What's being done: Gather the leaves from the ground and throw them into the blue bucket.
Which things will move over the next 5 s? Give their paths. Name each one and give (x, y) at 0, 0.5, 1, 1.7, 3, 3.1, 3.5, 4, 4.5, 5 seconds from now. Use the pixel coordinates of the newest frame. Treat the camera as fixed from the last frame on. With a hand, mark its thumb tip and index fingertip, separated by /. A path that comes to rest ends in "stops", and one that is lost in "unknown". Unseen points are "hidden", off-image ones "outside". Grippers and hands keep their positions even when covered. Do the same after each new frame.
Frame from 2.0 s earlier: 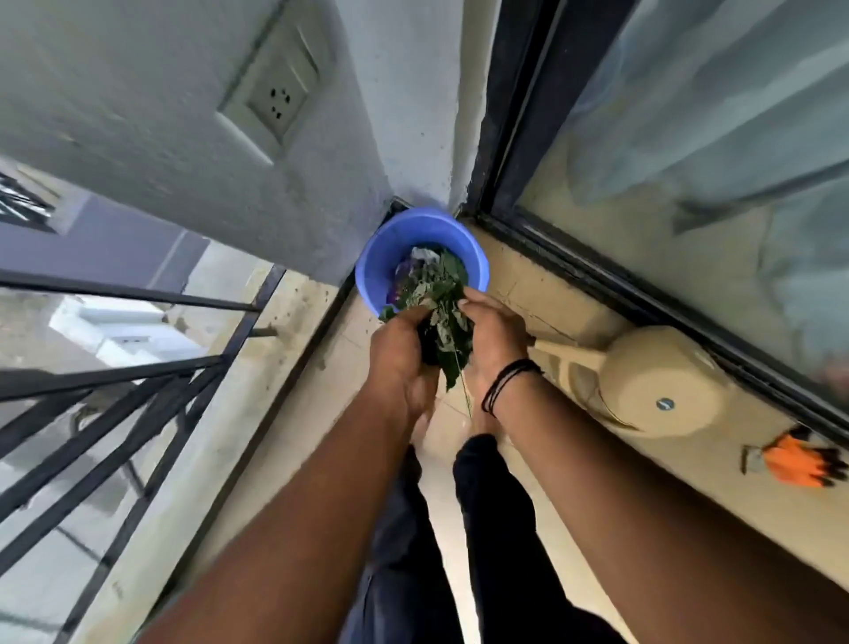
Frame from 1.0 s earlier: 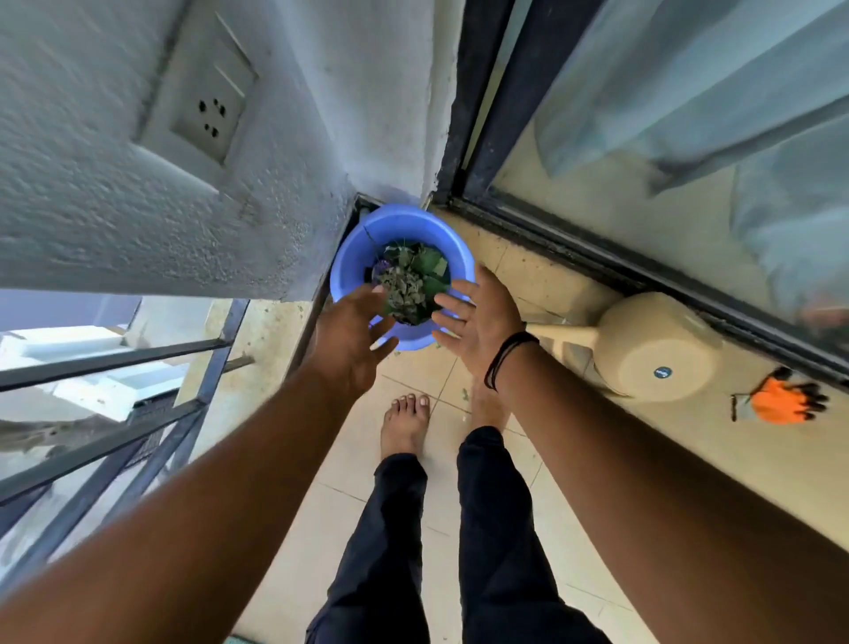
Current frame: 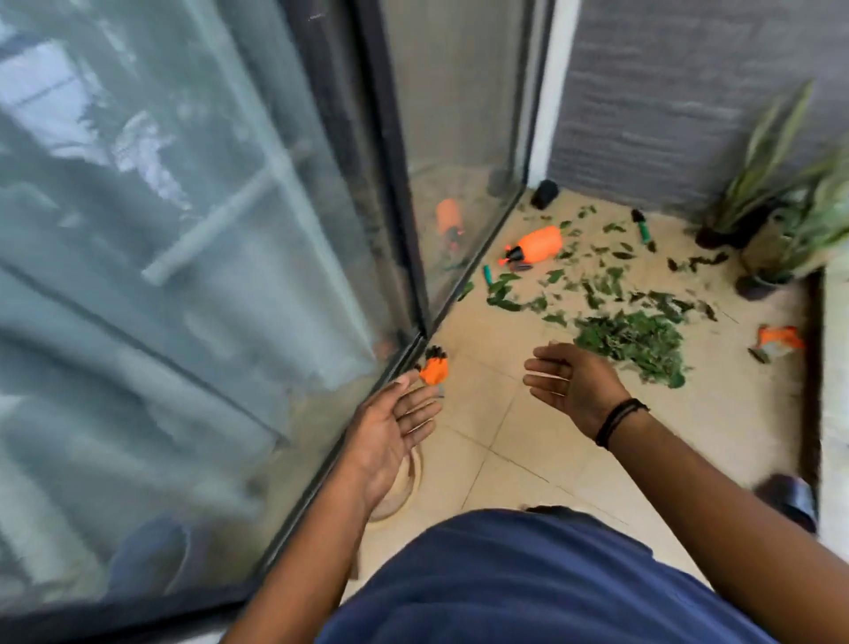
left hand: (407, 383)/(424, 376) (552, 294)/(559, 298) (564, 232)/(565, 231) (488, 327)/(485, 298) unknown
right hand: (545, 351)/(536, 353) (665, 320)/(648, 324) (617, 237)/(607, 241) (515, 310)/(518, 307) unknown

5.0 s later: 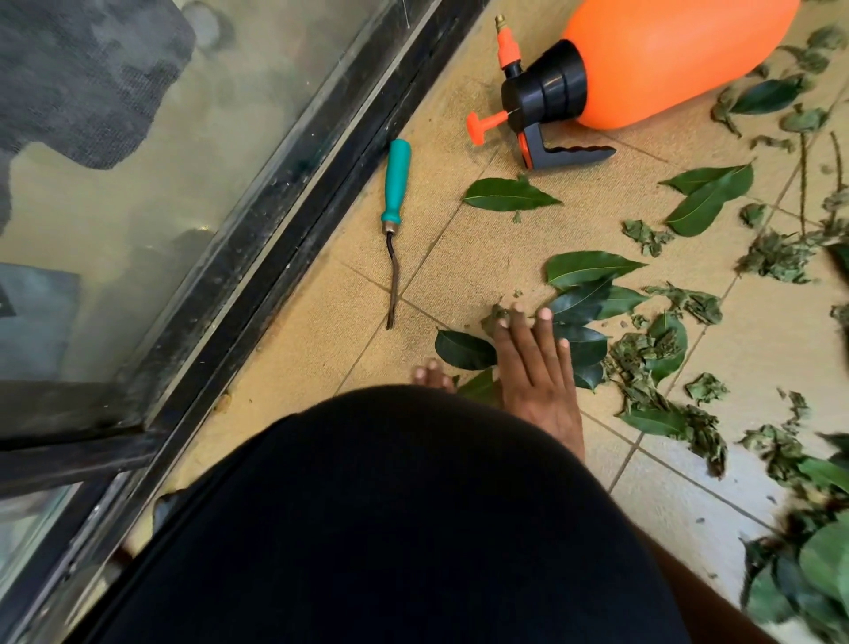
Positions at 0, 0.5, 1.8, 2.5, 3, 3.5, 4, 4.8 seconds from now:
pile of loose green leaves: (803, 551) (803, 551) outside outside stops

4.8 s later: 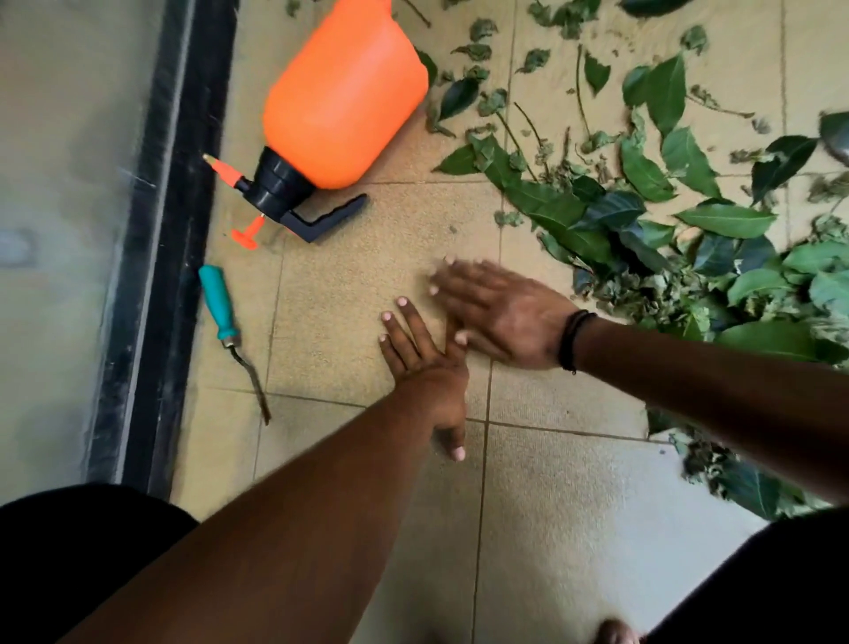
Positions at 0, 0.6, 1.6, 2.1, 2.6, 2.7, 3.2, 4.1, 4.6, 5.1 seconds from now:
pile of loose green leaves: (736, 299) (736, 299) (736, 299) outside outside outside outside (817, 338) (777, 321) (771, 314)
left hand: (465, 456)/(444, 314) (458, 451)/(439, 302) (463, 465)/(438, 301) (610, 556)/(649, 383) (611, 563)/(654, 386) (613, 565)/(655, 386) (623, 568)/(658, 386) (692, 571)/(695, 374) (652, 446)/(545, 287) (619, 448)/(537, 284)
right hand: (460, 333)/(438, 285) (443, 163)/(459, 107) (591, 504)/(575, 441) (750, 500)/(733, 445) (783, 537)/(791, 481) (784, 571)/(798, 519) (762, 534)/(796, 471) outside outside outside

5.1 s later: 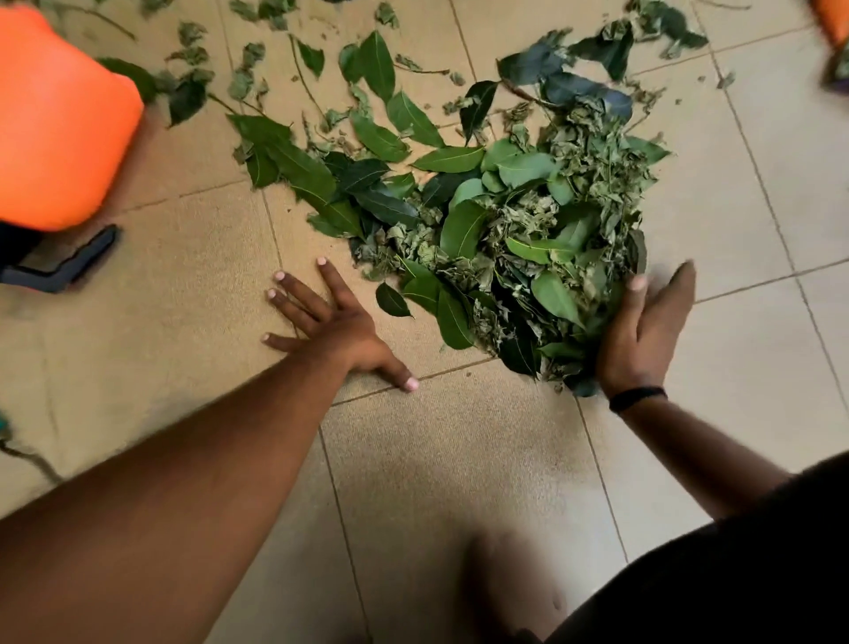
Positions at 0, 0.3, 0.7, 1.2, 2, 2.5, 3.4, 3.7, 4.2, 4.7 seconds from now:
pile of loose green leaves: (511, 232) (472, 219) (464, 225) (464, 209) (478, 205) (474, 185) (484, 170) (483, 172) (476, 165) (458, 159)
left hand: (424, 387)/(314, 266) (420, 391)/(315, 268) (421, 389)/(313, 269) (421, 396)/(323, 267) (383, 424)/(306, 279) (385, 425)/(299, 283) (392, 417)/(341, 262) (392, 422)/(342, 263) (392, 418)/(343, 261) (389, 414)/(346, 261)
right hand: (634, 281)/(667, 270) (560, 255)/(591, 215) (511, 420)/(562, 311) (519, 294)/(522, 223) (411, 387)/(385, 359) (379, 339)/(341, 309) (522, 338)/(513, 311) (537, 339)/(542, 332) (469, 293)/(495, 208) (476, 150)/(464, 135)

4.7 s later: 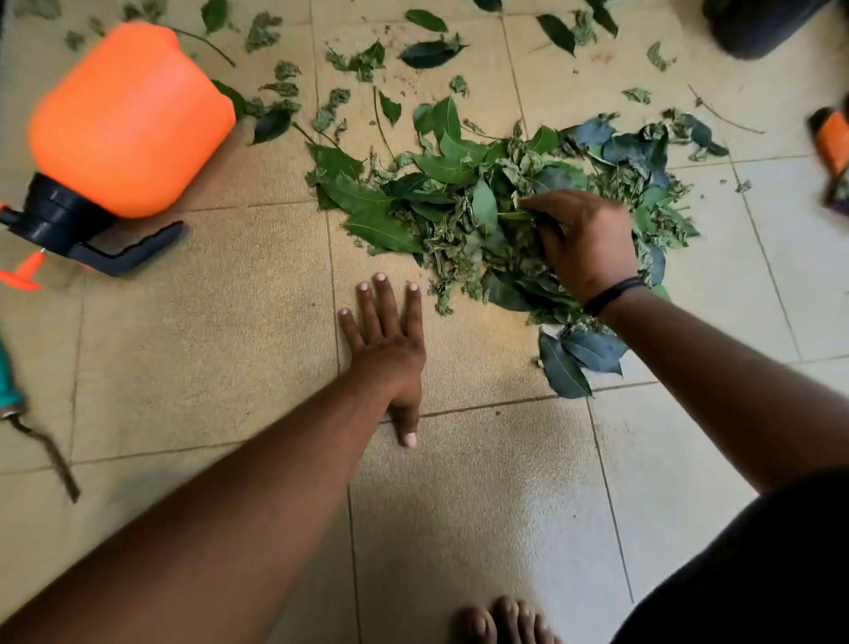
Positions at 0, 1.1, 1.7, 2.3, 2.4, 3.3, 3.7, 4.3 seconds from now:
bunch of broad green and dried leaves: hidden hidden (376, 293) (425, 289) (443, 289) (485, 252) (434, 246) (410, 240)
pile of loose green leaves: (517, 212) (534, 228) (533, 215) (546, 224) (544, 221) (563, 212) (558, 224) (575, 244)
left hand: (417, 441)/(398, 286) (380, 263)/(388, 262) (373, 250)/(382, 273) (430, 251)/(435, 267) (441, 253)/(456, 266) (486, 231)/(464, 240) (433, 232)/(422, 241) (404, 230)/(397, 237)
right hand: (541, 207)/(531, 193) (450, 323)/(436, 301) (439, 267)/(427, 202) (531, 181)/(525, 160) (545, 186)/(556, 164) (538, 241)/(537, 242) (542, 368)/(612, 310) (482, 337)/(506, 264)

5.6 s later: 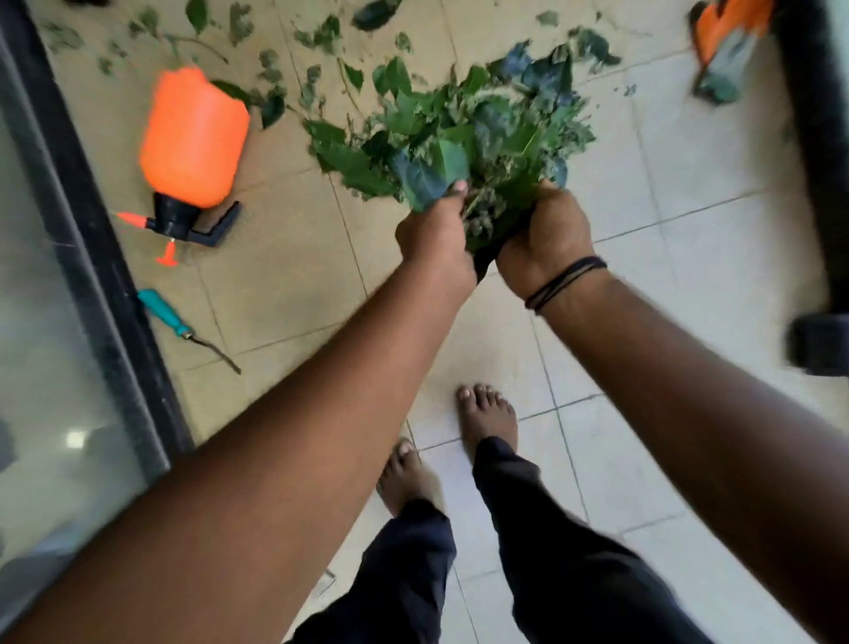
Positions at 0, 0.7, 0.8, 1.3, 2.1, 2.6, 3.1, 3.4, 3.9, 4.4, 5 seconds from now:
bunch of broad green and dried leaves: (480, 193) hidden hidden hidden hidden hidden hidden hidden outside outside outside

